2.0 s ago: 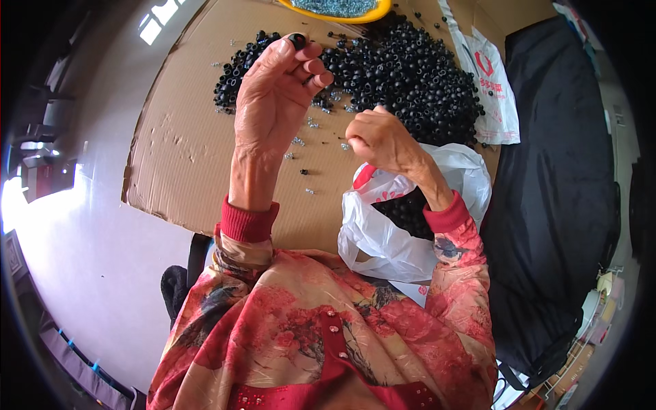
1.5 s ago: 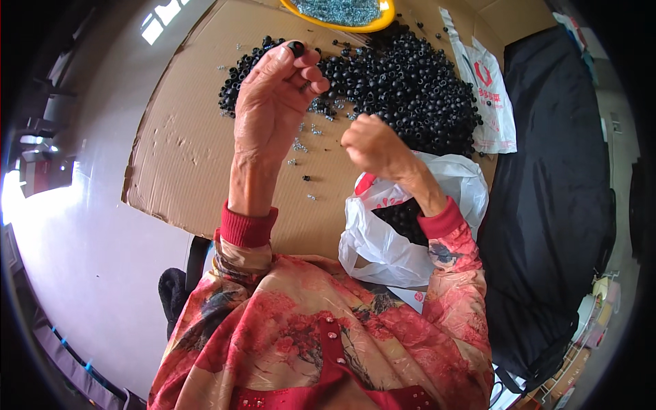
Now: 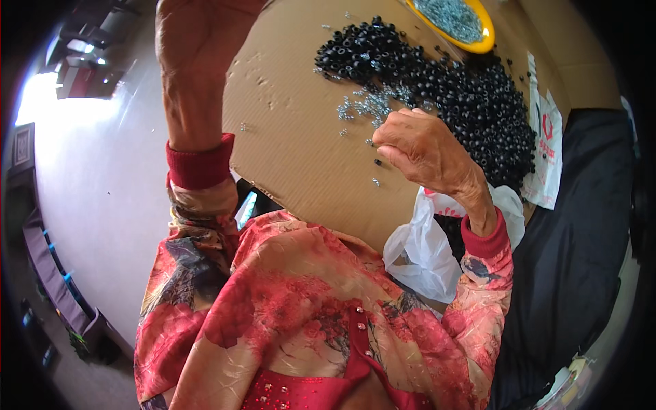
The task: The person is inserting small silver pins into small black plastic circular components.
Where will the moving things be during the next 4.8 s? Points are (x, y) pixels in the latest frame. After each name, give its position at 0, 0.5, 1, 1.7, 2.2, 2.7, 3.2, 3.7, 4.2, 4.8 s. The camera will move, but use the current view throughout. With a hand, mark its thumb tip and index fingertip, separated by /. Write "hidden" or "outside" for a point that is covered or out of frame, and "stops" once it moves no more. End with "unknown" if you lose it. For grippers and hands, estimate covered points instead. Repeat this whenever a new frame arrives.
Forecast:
round black plastic component: hidden (173, 6) (187, 27) (485, 75) (485, 104) (432, 50) (438, 53) (428, 48) (425, 52) (431, 54)
small silver spring pin: (244, 127) (244, 127) (310, 104) (506, 84) hidden hidden hidden hidden hidden hidden
left hand: outside (148, 23)/(174, 5) (169, 40)/(189, 23) (475, 65)/(488, 70) (481, 99)/(488, 96) (416, 45)/(438, 45) (421, 49)/(442, 50) (413, 43)/(434, 46) (412, 48)/(430, 50) (416, 50)/(436, 53)
right hand: (384, 148)/(386, 142) (250, 120)/(237, 118) (235, 138)/(231, 133) (518, 92)/(521, 84) (506, 113)/(510, 110) (502, 92)/(499, 87) (455, 118)/(454, 114) (444, 137)/(450, 136) (437, 138)/(439, 138) (434, 139)/(441, 137)

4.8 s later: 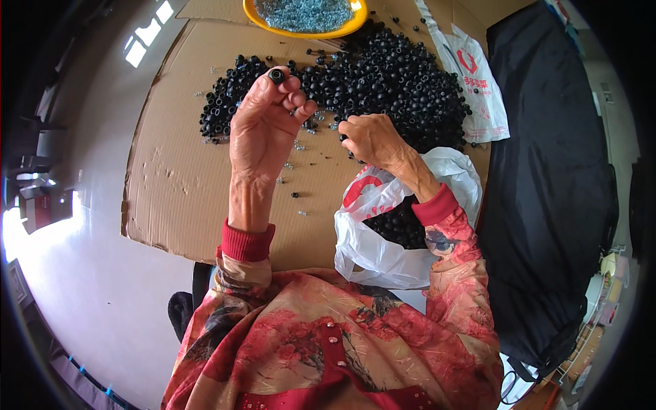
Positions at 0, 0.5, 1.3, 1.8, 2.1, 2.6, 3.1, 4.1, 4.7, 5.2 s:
round black plastic component: (277, 76) (266, 74) (306, 85) (327, 95) (325, 88) (343, 94) (338, 94) (351, 99) stops
small black plastic plunger: (343, 137) (349, 125) (368, 87) (349, 92) (358, 81) (369, 81) (362, 92) (363, 94) (361, 93) hidden
left hand: (259, 83)/(282, 71) (250, 82)/(272, 70) (289, 87)/(313, 77) (307, 95)/(331, 86) (304, 91)/(331, 82) (332, 95)/(345, 88) (318, 97)/(342, 86) (327, 100)/(351, 94) stops
right hand: (346, 139)/(352, 134) (326, 126)/(323, 123) (366, 97)/(367, 85) (353, 100)/(353, 83) (359, 91)/(359, 77) (371, 89)/(371, 79) (371, 101)/(372, 82) (365, 102)/(374, 93) (371, 98)/(365, 81) (368, 96)/(369, 83)

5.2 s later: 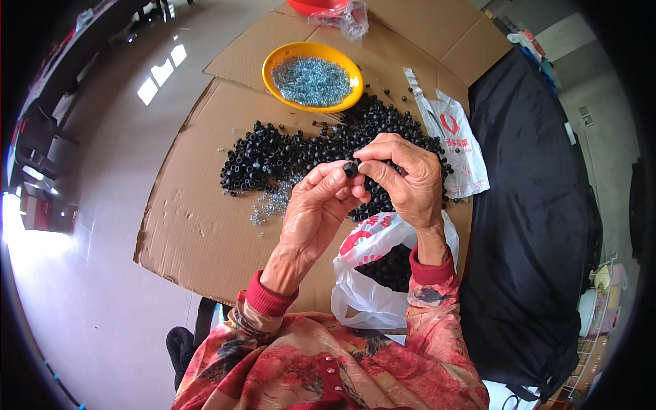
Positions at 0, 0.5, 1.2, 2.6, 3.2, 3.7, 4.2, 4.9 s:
left hand: (334, 173)/(349, 167) (332, 173)/(343, 163) (332, 175)/(344, 163) (277, 151)/(290, 146) (258, 143)/(269, 136) (249, 146)/(261, 140) (255, 144)/(264, 139) (260, 145)/(269, 141)
right hand: (362, 167)/(363, 157) (358, 176)/(360, 158) (356, 174)/(359, 158) (378, 217)/(381, 210) (313, 234)/(314, 227) (317, 224)/(319, 220) (331, 176)/(319, 170) (320, 177)/(307, 171)

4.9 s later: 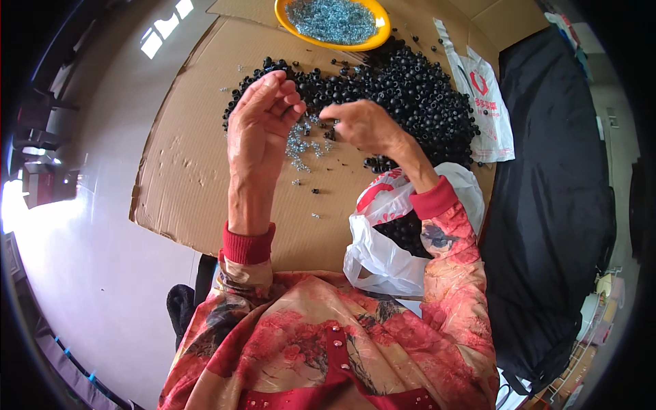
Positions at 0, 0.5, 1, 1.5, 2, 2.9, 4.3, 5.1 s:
left hand: (269, 80)/(280, 76) (274, 82)/(285, 77) (272, 80)/(282, 75) (270, 82)/(281, 78) (260, 78)/(271, 71) (265, 83)/(276, 77) (285, 85)/(296, 81) (288, 86)/(298, 83)
right hand: (339, 120)/(324, 113) (345, 132)/(341, 130) (332, 133)/(333, 131) (322, 130)/(315, 123) (367, 40)/(366, 29) (359, 122)/(362, 119) (353, 154)/(361, 146) (336, 120)/(337, 113)

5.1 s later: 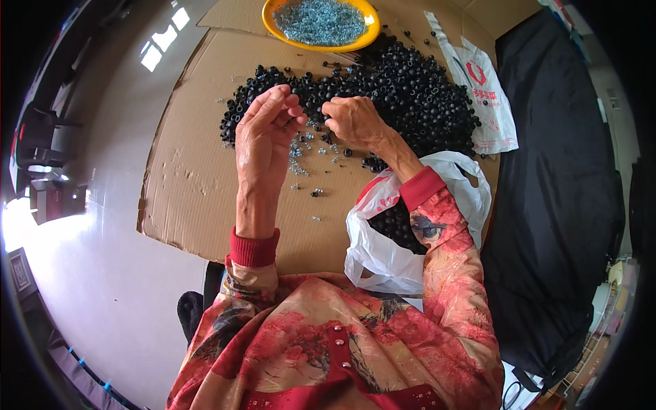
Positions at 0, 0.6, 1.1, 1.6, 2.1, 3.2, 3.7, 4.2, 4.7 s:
round black plastic component: hidden (340, 102) (339, 102) (334, 103) (340, 99) (283, 87) (301, 91) (330, 102) (333, 103)
left hand: (274, 93)/(284, 89) (321, 104)/(333, 92) (320, 102)/(331, 96) (318, 102)/(327, 87) (319, 103)/(337, 96) (269, 90)/(285, 86) (283, 96)/(307, 87) (315, 106)/(335, 96) (320, 105)/(340, 97)
right hand: (330, 121)/(331, 115) (342, 112)/(344, 93) (343, 111)/(342, 91) (340, 113)/(344, 95) (342, 109)/(343, 90) (342, 151)/(345, 149) (336, 158)/(342, 159) (345, 97)/(344, 90) (342, 105)/(339, 95)

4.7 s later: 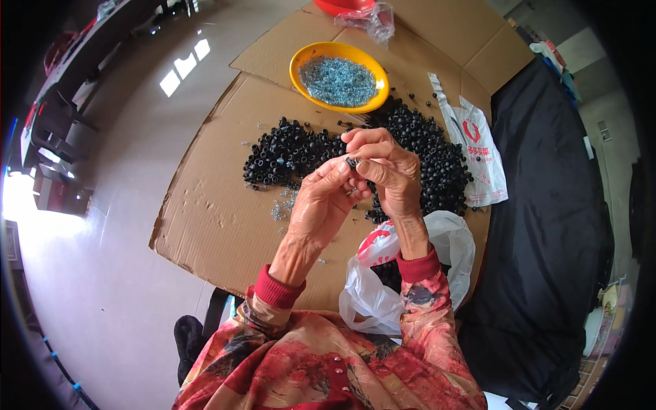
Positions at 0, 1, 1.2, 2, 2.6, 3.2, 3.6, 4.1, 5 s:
round black plastic component: (352, 163) (325, 147) (330, 155) (319, 140) (335, 151) (351, 158) (353, 159) (360, 164) (361, 162)
small black plastic plunger: (323, 240) (323, 240) (323, 240) (345, 197) (369, 151) (362, 152) (359, 158) (367, 159) (369, 160)
left hand: (341, 164)/(358, 159) (314, 150)/(330, 143) (321, 157)/(336, 149) (306, 145)/(324, 139) (321, 152)/(339, 146) (338, 161)/(352, 148) (339, 162)/(354, 154) (343, 164)/(361, 158) (343, 164)/(363, 157)
right hand: (360, 167)/(359, 158) (356, 201)/(357, 196) (352, 210)/(354, 208) (323, 237)/(325, 234) (378, 151)/(368, 145) (371, 151)/(365, 143) (369, 159)/(363, 151) (373, 159)/(367, 149) (376, 158)/(373, 150)

